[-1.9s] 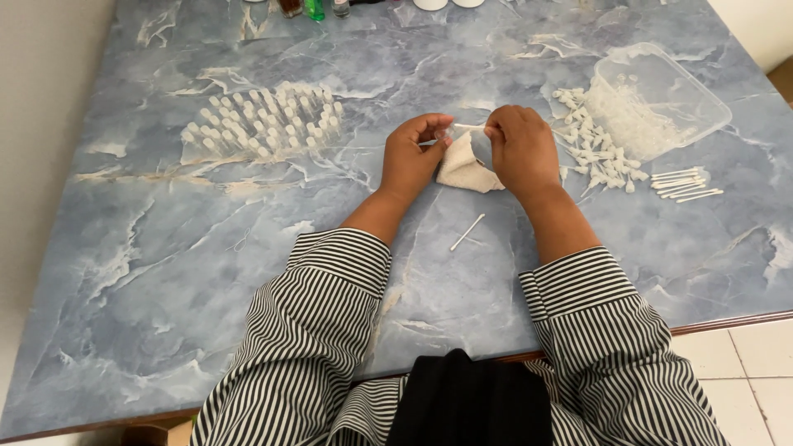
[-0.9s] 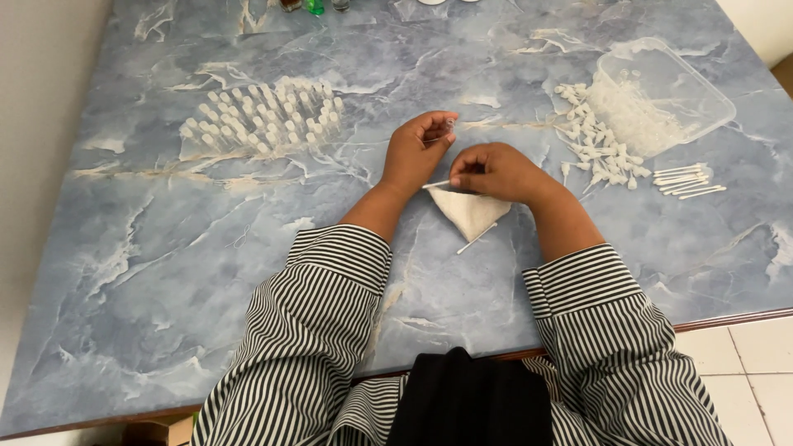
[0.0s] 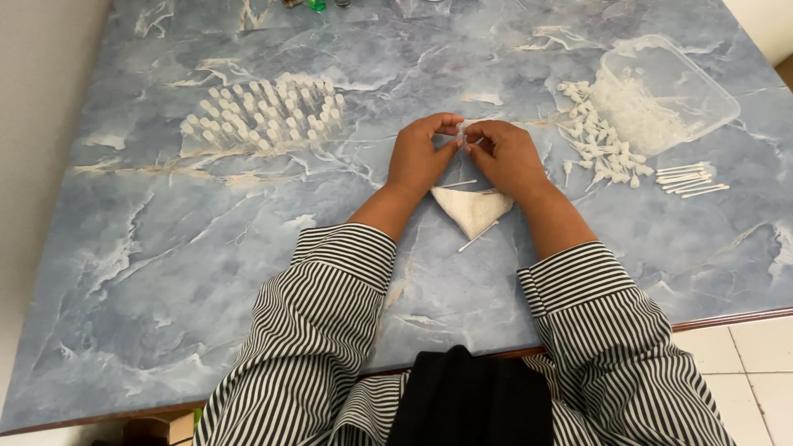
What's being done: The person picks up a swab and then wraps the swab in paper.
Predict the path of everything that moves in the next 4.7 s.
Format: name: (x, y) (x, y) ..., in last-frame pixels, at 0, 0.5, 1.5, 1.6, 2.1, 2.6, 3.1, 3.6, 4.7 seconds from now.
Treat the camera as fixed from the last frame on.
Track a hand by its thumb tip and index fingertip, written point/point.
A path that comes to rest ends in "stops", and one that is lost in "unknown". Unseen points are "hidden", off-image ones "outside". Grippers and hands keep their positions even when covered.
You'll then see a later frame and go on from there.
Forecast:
white spray nozzle with thin tube: hidden hidden hidden hidden (576, 127) (581, 112) (509, 118) (450, 140) (449, 145)
left hand: (463, 144)/(463, 122) (458, 152)/(461, 125) (563, 135)/(577, 112) (559, 133)/(571, 115) (573, 129)/(569, 128) (573, 118)/(574, 113) (507, 119)/(512, 106) (448, 143)/(451, 130) (454, 147)/(453, 135)
right hand: (470, 147)/(467, 133) (467, 155)/(466, 139) (592, 126)/(587, 119) (590, 131)/(583, 124) (585, 134)/(580, 126) (586, 120)/(586, 111) (511, 132)/(512, 123) (451, 151)/(453, 143) (459, 149)/(456, 142)

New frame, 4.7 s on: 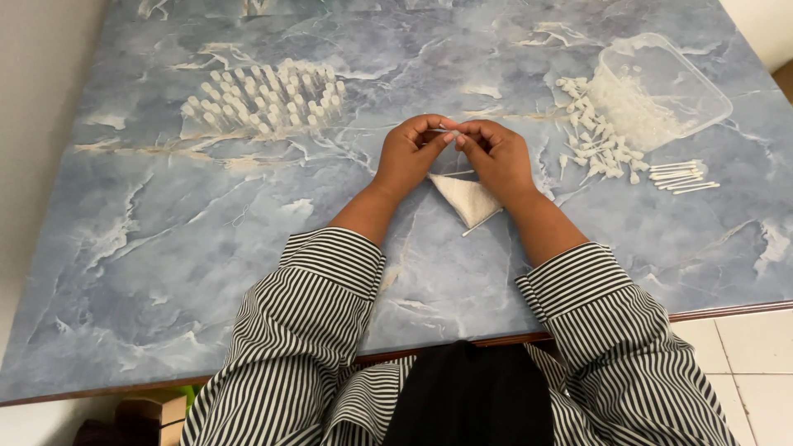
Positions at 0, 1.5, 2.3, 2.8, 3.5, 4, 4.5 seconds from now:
folded white cloth: (466, 198) (466, 198) (466, 198) (466, 198) (466, 201) (470, 142) (468, 148)
white cotton swab: (456, 173) (460, 130) (460, 133) (460, 148) (458, 163) (457, 177) (457, 177)
white spray nozzle with thin tube: (450, 133) (442, 122) (445, 124) (432, 116) (435, 114) (451, 129) hidden
left hand: (455, 135)/(454, 122) (439, 118)/(442, 113) (443, 123)/(447, 117) (425, 113)/(435, 109) (435, 118)/(443, 112) (457, 139)/(450, 128) (463, 144)/(462, 133)
right hand: (460, 137)/(457, 130) (475, 139)/(475, 132) (473, 141)/(469, 141) (478, 153)/(477, 149) (462, 201)/(457, 189) (476, 134)/(476, 107) (477, 127)/(475, 122)

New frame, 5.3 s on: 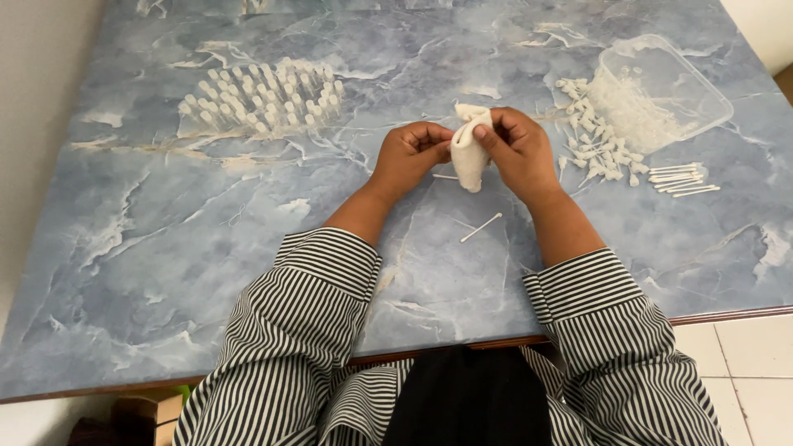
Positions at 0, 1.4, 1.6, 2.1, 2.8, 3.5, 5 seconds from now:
folded white cloth: (470, 147) (499, 170) (468, 169) stops
white spray nozzle with thin tube: hidden (450, 130) (451, 131) (469, 130) (470, 136) (476, 137) (464, 126)
right hand: (478, 126)/(475, 126) (493, 155)/(504, 136) (466, 148)/(472, 124) (475, 126)/(467, 125) (475, 138)/(484, 134) (478, 138)/(482, 134) (456, 148)/(467, 108)

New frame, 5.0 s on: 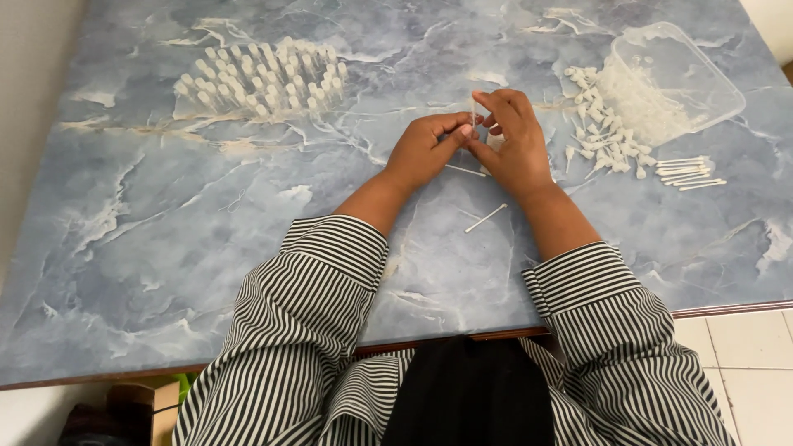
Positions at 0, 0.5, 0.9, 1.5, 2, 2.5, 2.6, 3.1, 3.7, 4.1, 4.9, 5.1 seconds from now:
small clear vial: (472, 131) (477, 130) (476, 127) (458, 112) (470, 110) (481, 112) (480, 113) (476, 110) (472, 110) (412, 93) (276, 128) (277, 129)
white spray nozzle with thin tube: (473, 111) (480, 119) (480, 115) (469, 105) (476, 99) (494, 102) (494, 101) (483, 100) (482, 102) (423, 86) (273, 119) (273, 119)
left hand: (473, 129)/(480, 119) (474, 133)/(481, 124) (474, 133)/(480, 123) (465, 121)/(456, 98) (465, 114)/(473, 101) (461, 114)/(474, 104) (461, 114)/(476, 108) (467, 123)/(471, 110) (469, 121)/(468, 106) (412, 105)/(411, 85) (270, 137)/(265, 131) (269, 136)/(265, 129)
right hand: (464, 135)/(478, 92) (468, 135)/(483, 109) (470, 137)/(481, 109) (470, 131)/(480, 101) (460, 137)/(480, 90) (480, 122)/(498, 90) (469, 126)/(496, 87) (469, 127)/(484, 88) (474, 121)/(481, 92) (416, 102)/(421, 84) (296, 146)/(286, 124) (294, 148)/(285, 125)

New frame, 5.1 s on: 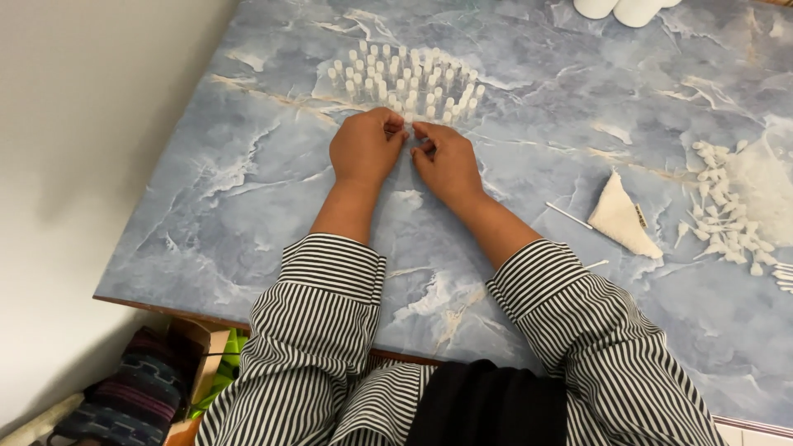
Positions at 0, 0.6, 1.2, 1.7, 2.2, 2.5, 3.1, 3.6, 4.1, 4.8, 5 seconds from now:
left hand: (401, 134)/(399, 127) (402, 137)/(401, 128) (403, 140)/(399, 130) (436, 170)/(430, 160) (602, 173)/(608, 155) (622, 184)/(628, 167) (621, 195)/(630, 171) (630, 184)/(640, 161) outside outside/(792, 189) outside
right hand: (416, 151)/(415, 126) (420, 152)/(419, 128) (421, 153)/(420, 130) (438, 152)/(435, 140) (631, 168)/(631, 157) (604, 179)/(612, 166) (608, 184)/(617, 173) (631, 181)/(641, 162) outside outside outside

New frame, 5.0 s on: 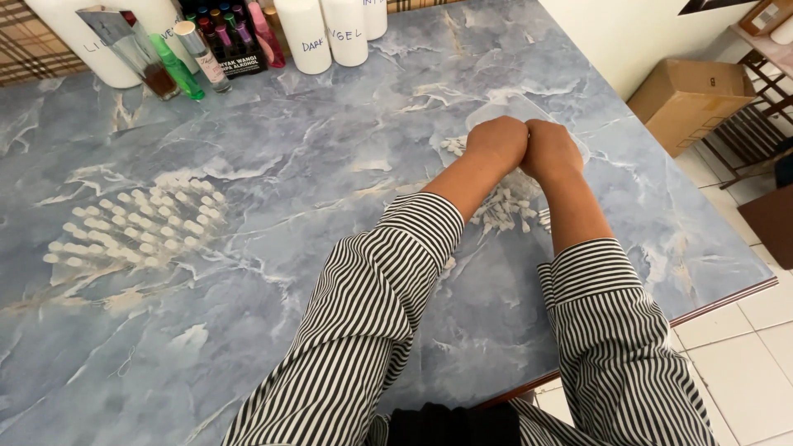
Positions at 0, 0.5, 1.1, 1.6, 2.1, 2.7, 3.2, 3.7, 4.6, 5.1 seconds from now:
small clear plastic cap: hidden (523, 120) (407, 194) (351, 213) (358, 219) (359, 218) (358, 218) (356, 217) (363, 215) (357, 210)
left hand: (514, 139)/(515, 149) (517, 133)/(522, 121) (407, 208)/(405, 192) (353, 228)/(350, 210) (350, 223)/(354, 211) (354, 228)/(352, 206) (358, 231)/(353, 209) (356, 230)/(353, 210) (348, 225)/(336, 199) (355, 230)/(348, 206)
right hand: (527, 154)/(523, 145) (526, 134)/(526, 118) (413, 196)/(414, 178) (352, 221)/(352, 204) (367, 222)/(359, 209) (368, 218)/(358, 210) (368, 218)/(360, 212) (361, 218)/(361, 210) (370, 219)/(366, 213) (368, 216)/(365, 207)

